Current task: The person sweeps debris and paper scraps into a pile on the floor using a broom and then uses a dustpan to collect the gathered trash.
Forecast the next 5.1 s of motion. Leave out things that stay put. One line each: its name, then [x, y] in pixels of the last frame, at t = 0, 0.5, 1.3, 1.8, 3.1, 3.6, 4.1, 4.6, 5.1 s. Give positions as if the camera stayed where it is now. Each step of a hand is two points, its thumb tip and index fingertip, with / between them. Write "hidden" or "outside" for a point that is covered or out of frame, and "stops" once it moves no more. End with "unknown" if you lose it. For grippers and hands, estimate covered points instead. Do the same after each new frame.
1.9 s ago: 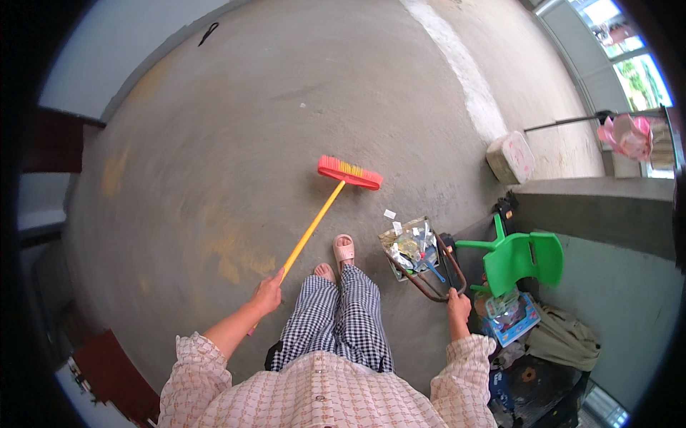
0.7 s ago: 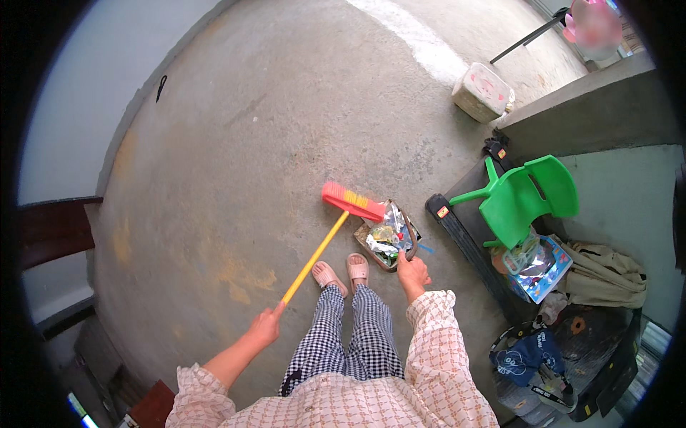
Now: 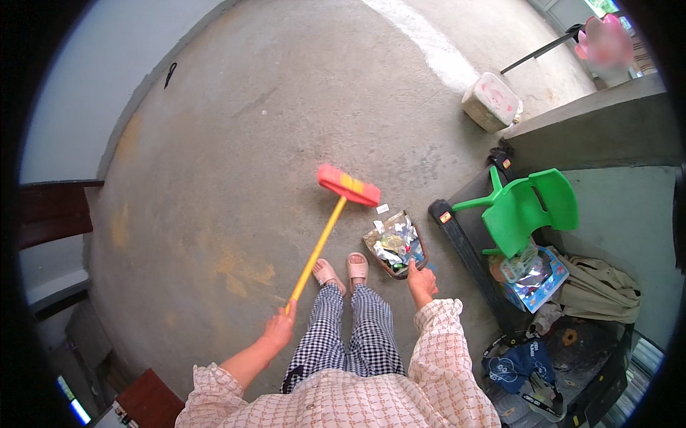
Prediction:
red broom with yellow handle: [327, 231] [323, 250] [209, 242] [228, 280] [174, 310] [215, 352] [167, 314] [213, 368] [164, 325]
left hand: [285, 325]/[289, 302] [288, 342]/[285, 320] [223, 313]/[217, 295] [226, 324]/[229, 320] [199, 350]/[195, 339] [213, 371]/[215, 368] [182, 354]/[179, 339] [207, 383]/[209, 380] [176, 362]/[174, 349]
right hand: [414, 262]/[418, 273] [421, 266]/[425, 275] [399, 328]/[413, 323] [387, 337]/[394, 335] [365, 379]/[369, 377] [310, 392]/[314, 393] [295, 406]/[299, 405] [298, 418]/[301, 417] [275, 412]/[280, 411]

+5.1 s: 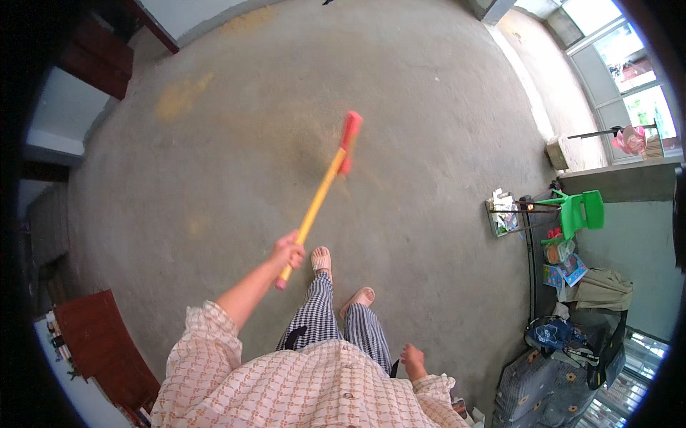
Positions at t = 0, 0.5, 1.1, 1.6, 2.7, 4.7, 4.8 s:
red broom with yellow handle: [326, 184] [298, 174] [390, 225] [296, 120] [387, 128] [396, 55] [409, 60]
left hand: [303, 250]/[303, 231] [272, 212]/[274, 209] [357, 255]/[360, 251] [293, 164]/[292, 157] [362, 180]/[363, 174] [378, 80]/[379, 82] [389, 82]/[390, 85]
right hand: [407, 346]/[404, 348] [400, 328]/[397, 332] [398, 316]/[396, 318] [399, 315]/[395, 320] [430, 261]/[426, 266] [436, 191]/[435, 199] [438, 189]/[436, 197]

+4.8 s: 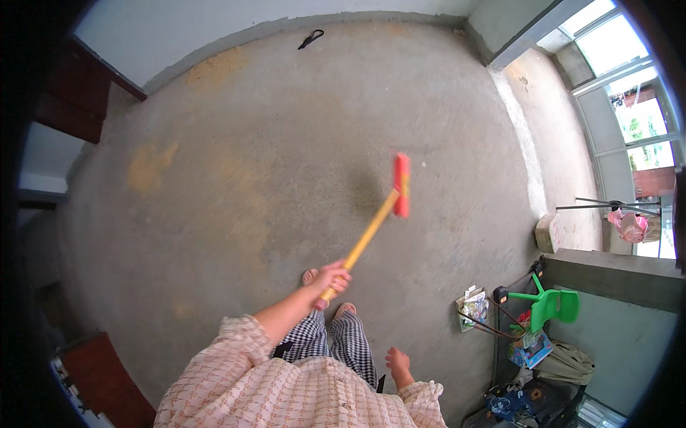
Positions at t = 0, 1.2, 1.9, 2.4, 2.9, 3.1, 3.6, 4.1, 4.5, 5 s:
red broom with yellow handle: [377, 221] [361, 280] [280, 279] [208, 264] [296, 394] [281, 401] [198, 298] [251, 419] [198, 348] [266, 423]
left hand: [346, 270]/[350, 263] [331, 312]/[334, 309] [250, 333]/[257, 317] [212, 308]/[213, 299] [269, 406]/[269, 404] [259, 402]/[255, 401] [187, 331]/[186, 314] [232, 415]/[232, 415] [183, 361]/[184, 357] [233, 419]/[238, 417]
right hand: [391, 350]/[390, 351] [393, 342]/[392, 343] [343, 383]/[341, 381] [332, 405]/[331, 403] outside outside [246, 427]/[246, 426] outside outside outside

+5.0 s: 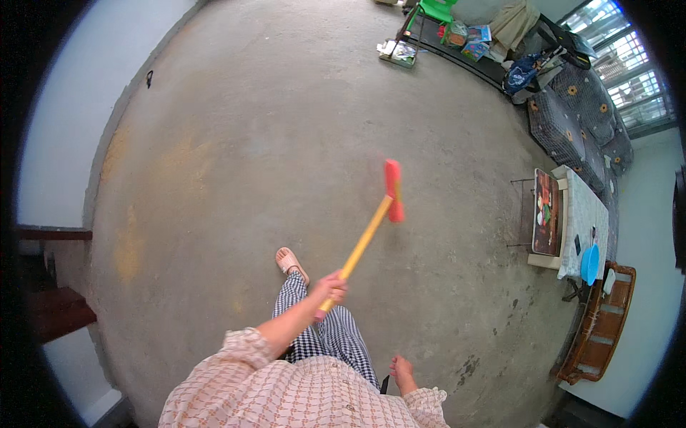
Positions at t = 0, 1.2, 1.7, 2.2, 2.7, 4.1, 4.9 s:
red broom with yellow handle: [370, 230] [359, 274] [192, 245] [335, 329] [198, 286] [248, 361] [184, 345]
left hand: [343, 281]/[345, 274] [335, 321]/[338, 314] [199, 290]/[197, 285] [309, 365]/[313, 356] [210, 326]/[208, 321] [227, 400]/[231, 389] [188, 382]/[186, 370]
right hand: [396, 357]/[393, 360] [385, 354]/[384, 358] [357, 386]/[355, 389] [354, 398]/[352, 398] [359, 406]/[357, 408] [308, 427]/outside outside

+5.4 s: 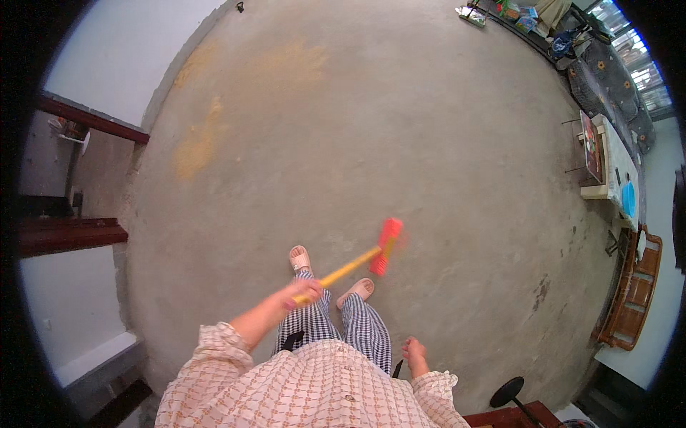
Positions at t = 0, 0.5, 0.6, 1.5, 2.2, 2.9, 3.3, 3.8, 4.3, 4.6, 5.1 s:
red broom with yellow handle: [357, 262] [277, 169] [298, 185] [254, 207] [189, 182] [283, 189] [212, 103] [332, 127] [226, 69] [281, 51] [330, 68]
left hand: [319, 288]/[321, 285] [248, 232]/[251, 215] [255, 250]/[261, 234] [229, 270]/[232, 251] [171, 221]/[176, 215] [259, 212]/[260, 211] [208, 141]/[208, 136] [302, 153]/[306, 152] [219, 101]/[220, 98] [255, 89]/[258, 85] [300, 85]/[298, 86]
right hand: [410, 339]/[406, 342] [360, 346]/[357, 349] [357, 345]/[353, 348] [344, 359]/[342, 361] [306, 332]/[306, 334] [333, 281]/[329, 284] [348, 271]/[344, 276] [348, 240]/[342, 245] [342, 195]/[340, 202] [353, 190]/[349, 196] [408, 156]/[405, 164]

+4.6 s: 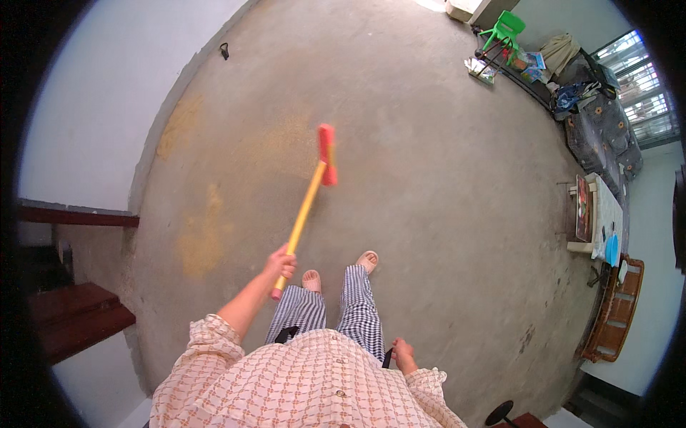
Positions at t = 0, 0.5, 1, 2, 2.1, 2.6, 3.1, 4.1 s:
red broom with yellow handle: [311, 196] [371, 222] [314, 152] [292, 113] [324, 108] [467, 154] [321, 97] [266, 104]
left hand: [293, 258]/[292, 247] [343, 250]/[341, 252] [316, 211]/[312, 201] [295, 159]/[288, 153] [321, 155]/[316, 148] [457, 171]/[455, 171] [329, 130]/[324, 128] [275, 136]/[273, 135]
right hand: [397, 340]/[393, 343] [440, 306]/[436, 309] [436, 294]/[433, 299] [441, 260]/[438, 265] [445, 255]/[441, 260] [483, 240]/[480, 245] [474, 212]/[472, 218] [437, 175]/[436, 182]

